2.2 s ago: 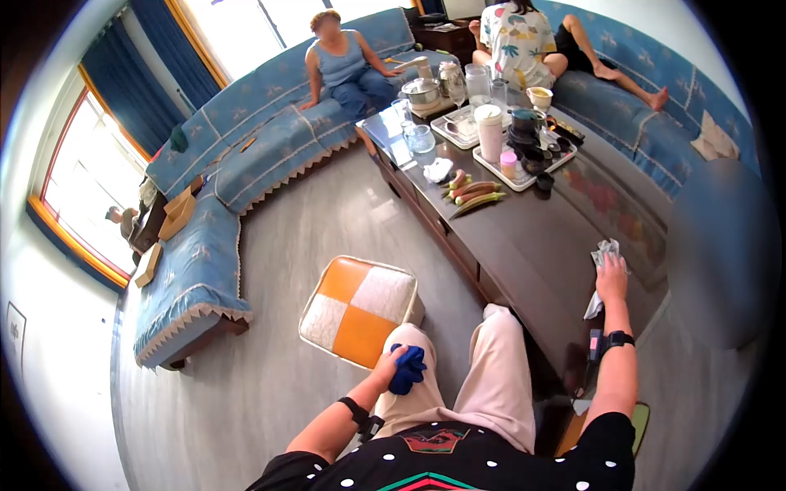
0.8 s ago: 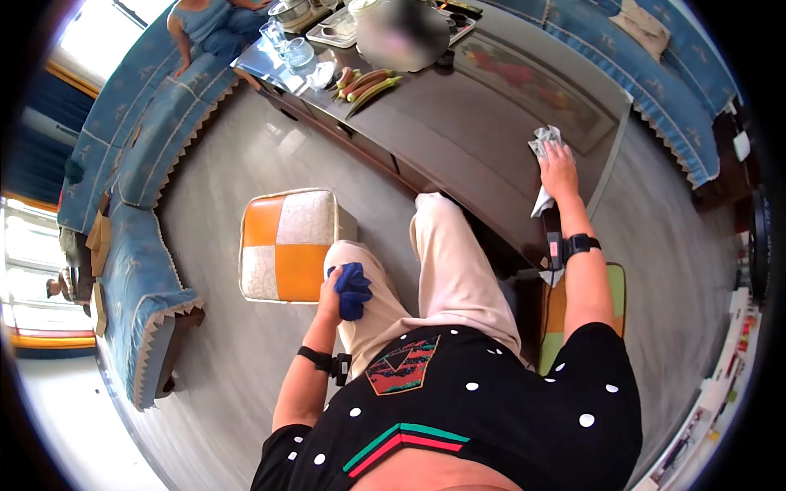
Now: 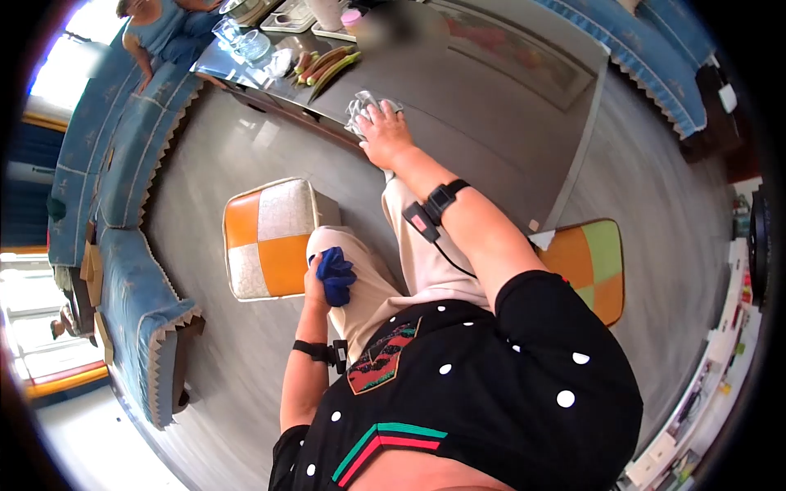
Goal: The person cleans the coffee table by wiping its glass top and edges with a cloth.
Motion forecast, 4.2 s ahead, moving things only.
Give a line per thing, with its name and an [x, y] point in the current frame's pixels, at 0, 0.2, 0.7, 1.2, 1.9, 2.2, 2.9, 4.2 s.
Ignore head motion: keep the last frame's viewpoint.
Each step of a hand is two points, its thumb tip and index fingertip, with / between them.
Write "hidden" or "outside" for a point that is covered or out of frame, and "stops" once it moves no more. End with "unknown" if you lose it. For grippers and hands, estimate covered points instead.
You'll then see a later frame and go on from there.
light grey cloth: [364, 112] [432, 128] [553, 129] [430, 120] [558, 144] [458, 147] [481, 39] [501, 139]
right hand: [365, 144]/[362, 117] [427, 163]/[429, 135] [538, 143]/[551, 124] [434, 151]/[429, 126] [549, 172]/[555, 149] [476, 188]/[459, 158] [487, 55]/[479, 37] [507, 172]/[499, 142]

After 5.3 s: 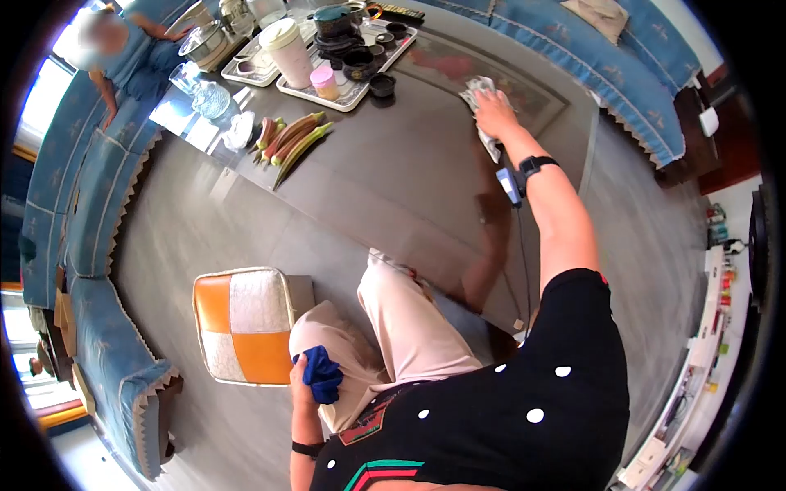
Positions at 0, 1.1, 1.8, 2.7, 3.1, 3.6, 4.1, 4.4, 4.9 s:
light grey cloth: [479, 96] [318, 208] [556, 205] [534, 181] [592, 272] [465, 241] [571, 186] [543, 242] [419, 200]
right hand: [478, 112]/[476, 92] [330, 235]/[313, 215] [547, 222]/[553, 200] [528, 201]/[534, 178] [600, 266]/[605, 257] [453, 277]/[453, 247] [558, 197]/[566, 180] [525, 268]/[534, 244] [417, 236]/[407, 207]

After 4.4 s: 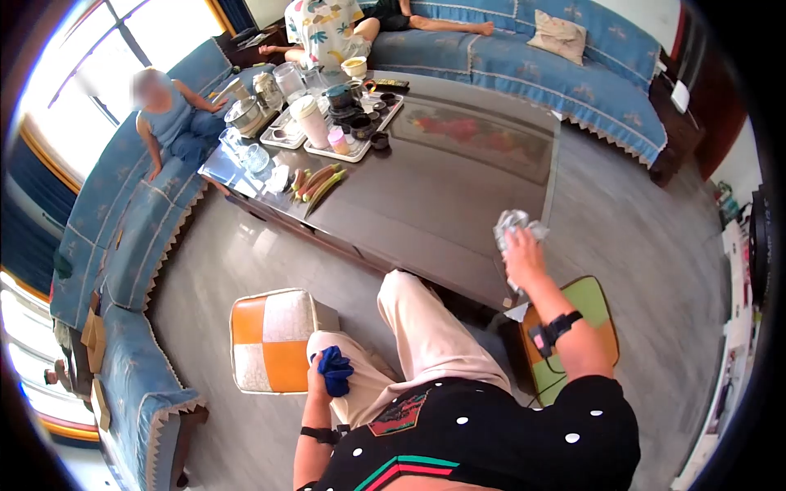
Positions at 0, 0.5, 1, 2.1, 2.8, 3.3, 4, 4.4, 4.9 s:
light grey cloth: [515, 230] [408, 213] [482, 156] [517, 210] [536, 143] [546, 152] [547, 225] [533, 277] [542, 250]
left hand: [319, 353]/[336, 351] [318, 355]/[335, 353] [319, 349]/[337, 349] [313, 366]/[331, 361] [348, 386]/[365, 387] [348, 386]/[366, 386] [339, 389]/[359, 390] [336, 393]/[356, 394] [335, 398]/[357, 399]
right hand: [504, 255]/[508, 234] [410, 239]/[401, 219] [473, 171]/[475, 157] [517, 233]/[510, 212] [530, 152]/[529, 140] [547, 146]/[559, 148] [541, 212]/[544, 216] [528, 266]/[529, 265] [537, 238]/[537, 239]

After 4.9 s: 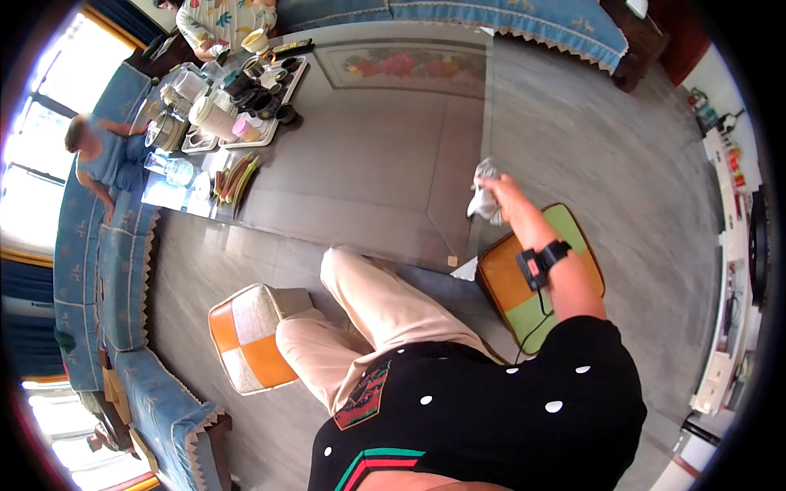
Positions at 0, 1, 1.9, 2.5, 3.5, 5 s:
light grey cloth: [485, 191] [486, 117] [465, 192] [460, 98] [399, 222] [257, 203]
left hand: [312, 386]/[331, 382] [310, 401]/[330, 392] [301, 377]/[322, 371] [300, 377]/[321, 371] [297, 378]/[315, 372] [300, 382]/[321, 378]
right hand: [476, 179]/[478, 179] [481, 103]/[483, 112] [464, 215]/[470, 181] [465, 110]/[459, 93] [411, 259]/[409, 218] [252, 223]/[253, 217]

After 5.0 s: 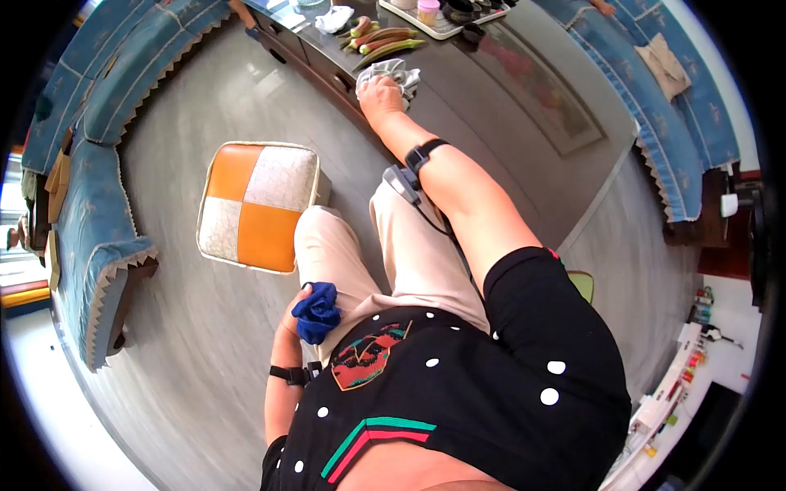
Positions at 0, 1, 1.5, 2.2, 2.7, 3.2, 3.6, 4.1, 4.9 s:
light grey cloth: [392, 77] [474, 165] [407, 98] [501, 197] [440, 119] [527, 229] [531, 212] [601, 232] [600, 180]
right hand: [370, 90]/[375, 85] [462, 179]/[465, 172] [396, 115]/[397, 110] [481, 231]/[493, 201] [435, 148]/[433, 125] [538, 254]/[533, 239] [525, 242]/[533, 222] [599, 239]/[605, 230] [587, 187]/[597, 181]

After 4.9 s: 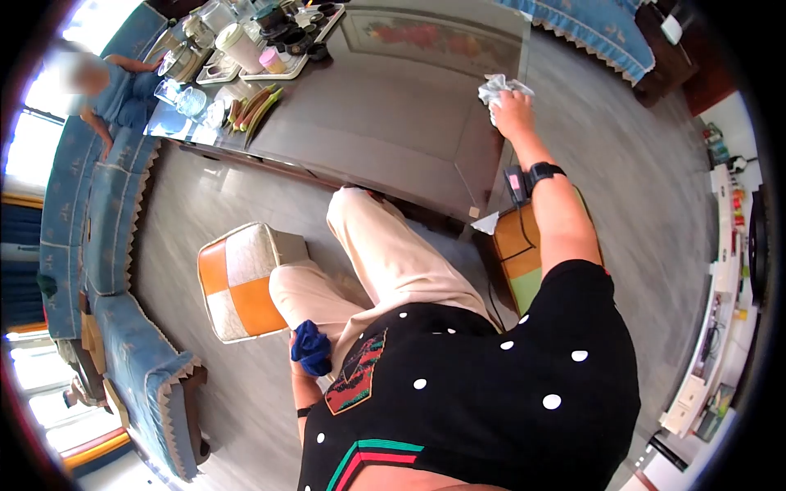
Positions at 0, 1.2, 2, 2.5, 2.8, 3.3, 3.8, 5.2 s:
light grey cloth: [501, 90] [493, 62] [365, 57] [364, 17] [448, 7] [512, 41] [366, 56] [385, 105]
right hand: [493, 105]/[500, 93] [483, 79]/[494, 62] [384, 69]/[365, 66] [376, 29]/[362, 19] [450, 21]/[446, 8] [512, 57]/[513, 45] [378, 75]/[366, 61] [402, 127]/[386, 112]

